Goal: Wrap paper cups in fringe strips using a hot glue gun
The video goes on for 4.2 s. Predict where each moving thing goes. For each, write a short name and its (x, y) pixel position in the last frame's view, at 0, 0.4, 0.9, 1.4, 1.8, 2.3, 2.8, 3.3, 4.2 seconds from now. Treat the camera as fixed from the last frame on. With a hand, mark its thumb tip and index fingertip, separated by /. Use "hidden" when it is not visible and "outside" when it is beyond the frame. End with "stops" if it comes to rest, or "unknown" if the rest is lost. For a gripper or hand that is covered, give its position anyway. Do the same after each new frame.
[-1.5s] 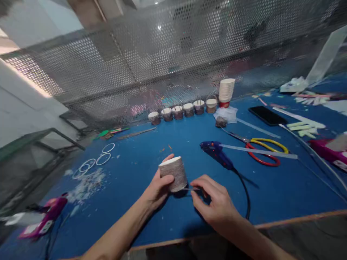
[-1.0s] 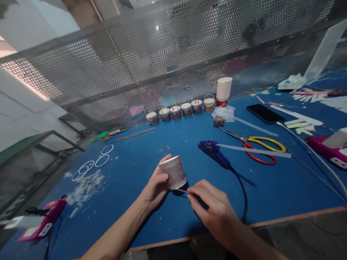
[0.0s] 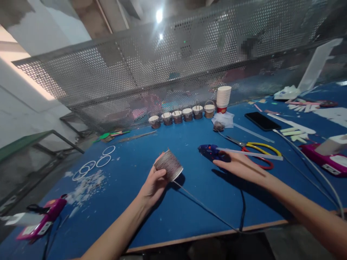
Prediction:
twine-wrapped paper cup: (169, 166) (165, 160) (165, 152) (165, 156) stops
blue hot glue gun: (213, 152) (203, 148) (194, 165) (194, 169) (194, 172) (195, 171) (197, 171) (200, 166) (200, 170)
long thin twine strip: (203, 207) (200, 200) (193, 188) (193, 191) (192, 191) (191, 191) (191, 191) stops
left hand: (167, 169)/(165, 155) (166, 159)/(164, 152) (167, 149)/(161, 145) (167, 153)/(161, 149) (167, 154)/(161, 150) (167, 154)/(162, 151) (167, 155)/(162, 149) stops
right hand: (216, 159)/(216, 159) (201, 152)/(202, 154) (190, 168)/(196, 174) (189, 172)/(195, 178) (191, 176)/(194, 179) (192, 174)/(194, 177) (192, 173)/(199, 179) (193, 171)/(202, 178) (192, 174)/(203, 181)

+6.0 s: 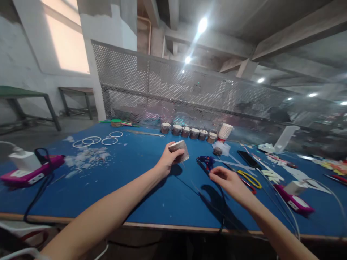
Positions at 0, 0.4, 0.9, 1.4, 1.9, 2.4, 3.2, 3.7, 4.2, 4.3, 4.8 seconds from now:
twine-wrapped paper cup: (179, 152) (178, 155) (180, 160) (181, 161) (181, 161) (182, 162) (182, 162) (183, 161) stops
long thin twine strip: (198, 189) (185, 168) (189, 167) (189, 166) (189, 167) (191, 165) stops
left hand: (184, 150)/(176, 143) (184, 154)/(175, 147) (185, 157)/(178, 153) (186, 158)/(179, 155) (187, 159)/(179, 155) (187, 158)/(181, 156) (188, 158)/(182, 156) stops
right hand: (209, 174)/(211, 175) (185, 169)/(186, 172) (190, 167)/(189, 170) (191, 166)/(190, 170) (191, 167)/(190, 171) (194, 165)/(193, 170) stops

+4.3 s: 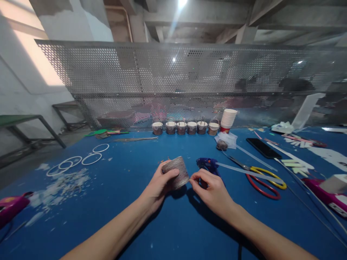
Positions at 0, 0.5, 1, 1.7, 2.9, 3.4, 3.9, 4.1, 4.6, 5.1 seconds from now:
twine-wrapped paper cup: (176, 173) (175, 173) (177, 173) (173, 167) stops
blue hot glue gun: (209, 165) (209, 165) (209, 165) (210, 167) (206, 190) (205, 190) (207, 188) (209, 187) (208, 186) (210, 182)
long thin twine strip: (190, 180) (188, 181) (188, 182) (208, 211) (194, 202) (194, 202) (195, 207) (195, 207) (196, 209) (196, 210)
left hand: (180, 170)/(174, 163) (177, 171)/(175, 163) (182, 174)/(176, 161) (175, 169)/(169, 156) (177, 168)/(164, 158) (176, 168)/(163, 158) (176, 169)/(165, 157) (175, 169)/(166, 157) (174, 170)/(167, 156) (172, 171)/(167, 156)
right hand: (193, 179)/(192, 186) (191, 181)/(191, 186) (191, 182)/(190, 188) (208, 174)/(210, 174) (202, 194)/(205, 201) (203, 194)/(205, 200) (203, 193)/(209, 201) (204, 192)/(211, 200) (203, 192)/(212, 200) (204, 188)/(212, 198)

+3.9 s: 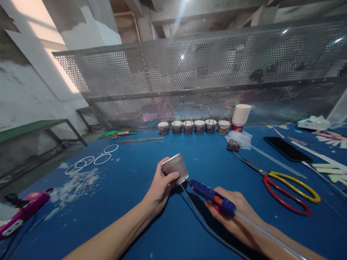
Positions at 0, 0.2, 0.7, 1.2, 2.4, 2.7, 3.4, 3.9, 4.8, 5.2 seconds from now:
twine-wrapped paper cup: (175, 170) (175, 170) (175, 170) (174, 170) (173, 169) (174, 170) (177, 174) (181, 178) stops
blue hot glue gun: (212, 197) (214, 196) (214, 195) (216, 191) (221, 173) stops
long thin twine strip: (200, 215) (200, 215) (200, 218) (200, 219) (205, 220) (209, 222) (186, 193) (193, 190) stops
left hand: (179, 173)/(169, 159) (178, 172)/(169, 159) (177, 174)/(171, 158) (174, 175)/(171, 158) (174, 173)/(172, 159) (177, 172)/(169, 159) (183, 178)/(171, 162) (188, 182)/(175, 166) (187, 181)/(177, 169) (187, 180)/(178, 169)
right hand: (209, 201)/(215, 210) (209, 200)/(218, 210) (208, 199)/(219, 210) (210, 196)/(219, 208) (214, 178)/(220, 189) (220, 175)/(223, 180) (185, 198)/(189, 200) (194, 192)/(195, 196) stops

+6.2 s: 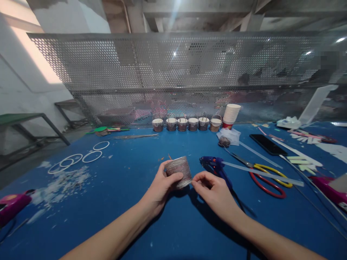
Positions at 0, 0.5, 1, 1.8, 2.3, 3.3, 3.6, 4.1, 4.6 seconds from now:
twine-wrapped paper cup: (178, 173) (178, 172) (178, 171) (178, 172) (178, 173) (175, 167) stops
blue hot glue gun: (214, 165) (214, 165) (214, 165) (214, 165) (214, 165) (214, 165) (214, 165) (214, 164) (215, 189)
long thin twine strip: (192, 181) (193, 181) (192, 182) (192, 183) (190, 183) (191, 186) (216, 211) (211, 213) (198, 203)
left hand: (184, 173)/(176, 163) (184, 173)/(175, 161) (182, 175)/(175, 158) (180, 176)/(175, 156) (185, 178)/(175, 157) (180, 175)/(170, 154) (178, 174)/(170, 153) (178, 172)/(172, 157) (178, 168)/(173, 159)
right hand: (193, 182)/(194, 188) (195, 181)/(195, 187) (194, 182)/(195, 186) (193, 182)/(195, 189) (193, 183)/(195, 191) (197, 193)/(192, 192) (226, 188)/(228, 197) (210, 168)/(213, 173) (208, 195)/(210, 200)

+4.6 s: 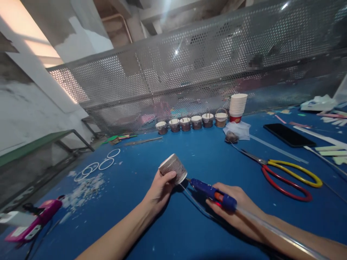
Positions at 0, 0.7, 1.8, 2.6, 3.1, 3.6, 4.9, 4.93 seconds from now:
twine-wrapped paper cup: (173, 170) (174, 170) (174, 170) (174, 171) (174, 171) (173, 171) (178, 176) (178, 176)
blue hot glue gun: (213, 194) (210, 200) (211, 201) (217, 195) (218, 191) (220, 172) (224, 173) (224, 173)
long thin twine strip: (200, 207) (199, 208) (199, 210) (204, 219) (207, 222) (212, 221) (192, 193) (192, 193)
left hand: (176, 171)/(173, 162) (179, 172)/(173, 163) (178, 172)/(173, 162) (176, 174)/(173, 161) (175, 175)/(175, 161) (174, 174)/(174, 160) (185, 180)/(177, 164) (185, 180)/(177, 164)
right hand: (209, 199)/(213, 205) (210, 208)/(210, 210) (212, 209)/(211, 210) (211, 200)/(216, 207) (211, 195)/(223, 206) (214, 176)/(220, 185) (194, 194)/(194, 198) (194, 194)/(194, 198)

